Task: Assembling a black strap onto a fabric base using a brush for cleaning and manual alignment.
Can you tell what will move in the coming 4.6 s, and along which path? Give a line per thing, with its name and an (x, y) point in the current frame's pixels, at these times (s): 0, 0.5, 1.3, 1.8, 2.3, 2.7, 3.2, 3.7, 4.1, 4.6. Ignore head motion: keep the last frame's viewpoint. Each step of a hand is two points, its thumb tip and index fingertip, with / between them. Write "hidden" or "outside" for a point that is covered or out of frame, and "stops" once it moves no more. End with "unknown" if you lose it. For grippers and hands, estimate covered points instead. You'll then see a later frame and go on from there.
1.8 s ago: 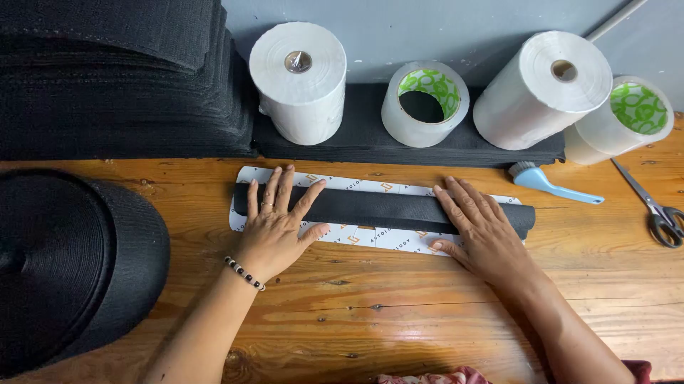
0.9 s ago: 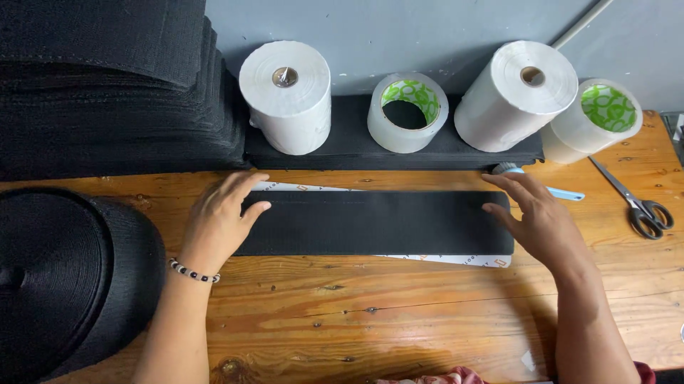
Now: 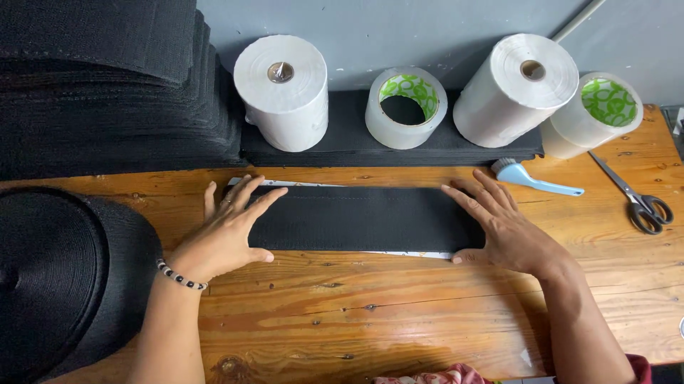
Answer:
wide black strap: (363, 219) (373, 207) (376, 218) (376, 220) (376, 220) (379, 223) (376, 210) (372, 205) (373, 204) (377, 194)
white printed card: (393, 253) (412, 256) (412, 256) (412, 256) (412, 256) (412, 256) (380, 250) (380, 248) (381, 246) (380, 231)
large white plastic film roll: (518, 90) (518, 90) (518, 90) (518, 90) (518, 90) (513, 90) (555, 139) (470, 302) stops
light blue brush: (531, 181) (531, 181) (531, 181) (531, 181) (531, 181) (531, 181) (531, 181) (531, 181) (536, 178) (564, 195)
left hand: (269, 260)/(282, 191) (273, 215)/(272, 199) (280, 249)/(287, 183) (255, 182)/(256, 171) (258, 178)/(235, 151) (287, 218)/(279, 174) (307, 243)/(312, 192) (305, 242)/(308, 192) (305, 241)/(307, 190) (313, 233)/(315, 184)
right hand: (454, 259)/(445, 189) (465, 219)/(458, 196) (469, 250)/(468, 182) (493, 196)/(498, 165) (506, 136)/(548, 73) (497, 122)/(526, 75) (563, 198)/(597, 133) (494, 358)/(480, 305) (543, 184)/(541, 163) (568, 193)/(573, 183)

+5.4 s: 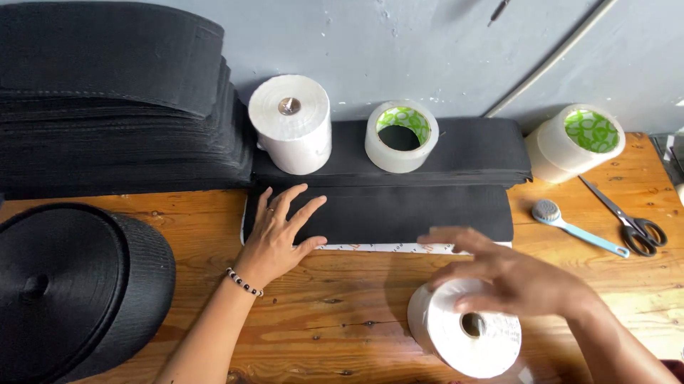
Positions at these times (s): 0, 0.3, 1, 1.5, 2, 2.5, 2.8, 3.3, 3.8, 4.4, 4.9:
large white plastic film roll: (465, 324) (477, 304) (507, 300) (527, 301) (522, 301) stops
smaller white plastic film roll: (292, 123) (292, 123) (292, 123) (292, 123) (292, 123) (290, 123) (289, 123) (271, 246) (280, 305) stops
clear tape roll with green core: (402, 135) (402, 135) (402, 135) (394, 168) (370, 316) stops
light blue brush: (573, 229) (573, 229) (573, 229) (573, 229) (573, 229) (573, 229) (573, 229) (573, 229) (573, 229) (573, 229) (583, 218)
left hand: (325, 238)/(322, 199) (322, 237)/(325, 209) (389, 190)/(392, 144) (387, 206)/(390, 187) (358, 363)/(361, 342) (329, 155)/(266, 105) (317, 142)/(275, 113) (291, 301)/(243, 253) (213, 338)/(242, 276) (300, 177)/(306, 165) (308, 175)/(309, 159)
right hand: (457, 309)/(435, 292) (495, 282)/(479, 266) (494, 284)/(472, 278) (550, 255)/(485, 265) (527, 266)/(484, 258) (518, 264)/(481, 255) (519, 266)/(482, 258) (519, 267)/(481, 259) (504, 210)/(489, 206) (572, 222)/(571, 203) (582, 223)/(592, 229)

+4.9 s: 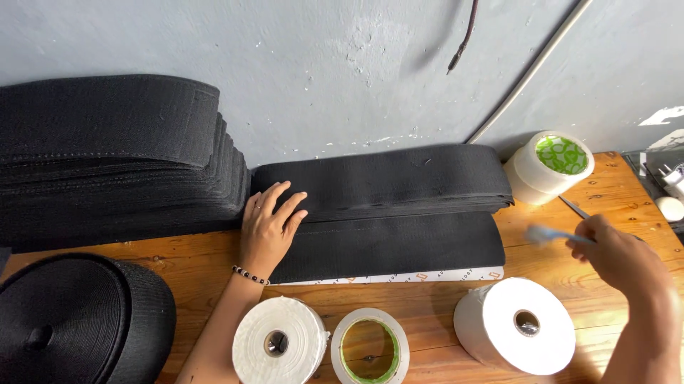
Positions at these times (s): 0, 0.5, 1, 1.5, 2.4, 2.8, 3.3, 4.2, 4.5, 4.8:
light blue brush: (564, 236) (459, 141) (456, 140) (381, 182) (360, 166) (372, 221) (448, 134) (338, 153) (336, 159) (418, 165)
left hand: (304, 210)/(305, 195) (307, 211)/(306, 193) (307, 209)/(307, 192) (307, 210)/(305, 192) (308, 209)/(297, 182) (309, 209)/(292, 179) (306, 206)/(299, 188) (310, 208)/(304, 196) stops
right hand: (570, 242)/(582, 247) (472, 152)/(464, 138) (470, 156)/(465, 140) (398, 185)/(394, 186) (373, 176)/(370, 167) (399, 216)/(406, 230) (467, 147)/(460, 140) (356, 160)/(351, 149) (359, 160)/(358, 163) (434, 177)/(431, 164)

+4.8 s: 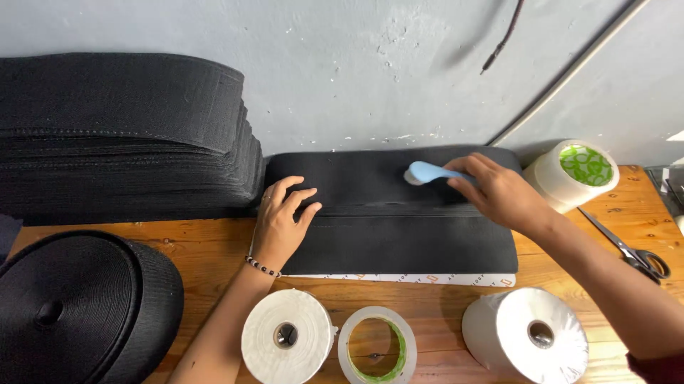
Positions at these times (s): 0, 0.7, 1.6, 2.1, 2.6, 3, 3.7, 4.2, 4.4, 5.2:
light blue brush: (445, 173) (487, 157) stops
left hand: (319, 203)/(314, 192) (325, 165)/(329, 158) (324, 163)/(321, 168) (324, 172)/(319, 180) (286, 287)/(283, 289) (225, 328)/(211, 372) (336, 186)/(334, 185) (340, 186)/(333, 194) stops
right hand: (451, 182)/(449, 169) (496, 172)/(493, 165) (499, 168)/(493, 165) (499, 168)/(491, 165) (499, 168)/(491, 164) (500, 167)/(493, 168) (497, 168)/(489, 166) stops

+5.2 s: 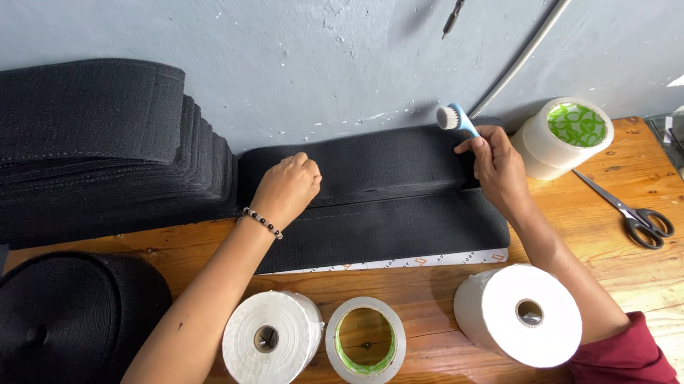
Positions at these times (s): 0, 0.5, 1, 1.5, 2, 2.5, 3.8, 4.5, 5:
light blue brush: (467, 124) (466, 123) (464, 122) (461, 119) (362, 150) (338, 145) (340, 145) (333, 144) (457, 115)
left hand: (313, 177)/(308, 184) (267, 240)/(258, 250) outside (277, 214)/(279, 194) (309, 194)/(281, 152) (308, 195)/(253, 147) (309, 194)/(259, 147) (309, 195)/(261, 147) (309, 194)/(306, 178)
right hand: (476, 137)/(469, 134) (475, 136)/(468, 135) (474, 136)/(467, 135) (473, 131)/(468, 129) (376, 156)/(370, 145) (349, 146)/(350, 150) (349, 152)/(347, 142) (340, 153)/(339, 145) (468, 128)/(464, 116)

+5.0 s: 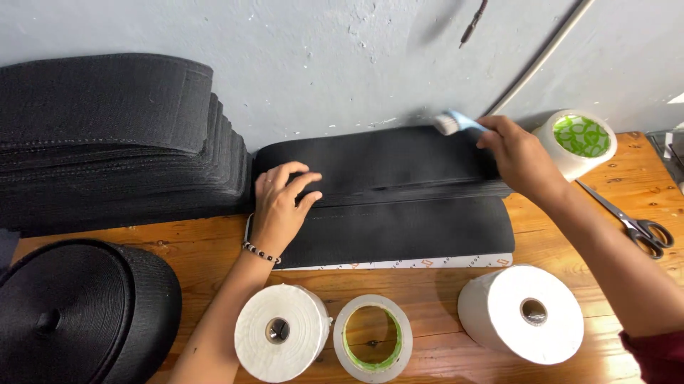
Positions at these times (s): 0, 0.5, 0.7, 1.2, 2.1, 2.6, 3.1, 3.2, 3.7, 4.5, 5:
light blue brush: (468, 124) (472, 131) (473, 132) (471, 133) (471, 131) (472, 132) (472, 132) (471, 131) (472, 131) (402, 138) (345, 184)
left hand: (321, 194)/(319, 178) (323, 178)/(323, 178) (325, 177)/(322, 181) (329, 173)/(325, 179) (318, 176)/(316, 181) (323, 175)/(325, 180) (320, 177)/(313, 182) (320, 176)/(312, 180) (321, 177)/(319, 175) (310, 176)/(324, 161) (305, 174)/(316, 144)
right hand: (479, 136)/(474, 125) (488, 144)/(484, 138) (490, 145)/(485, 137) (486, 146)/(483, 138) (486, 144)/(484, 139) (486, 144)/(484, 139) (486, 143)/(484, 139) (486, 143)/(484, 139) (486, 143)/(483, 137) (421, 147)/(413, 132) (359, 172)/(349, 171)

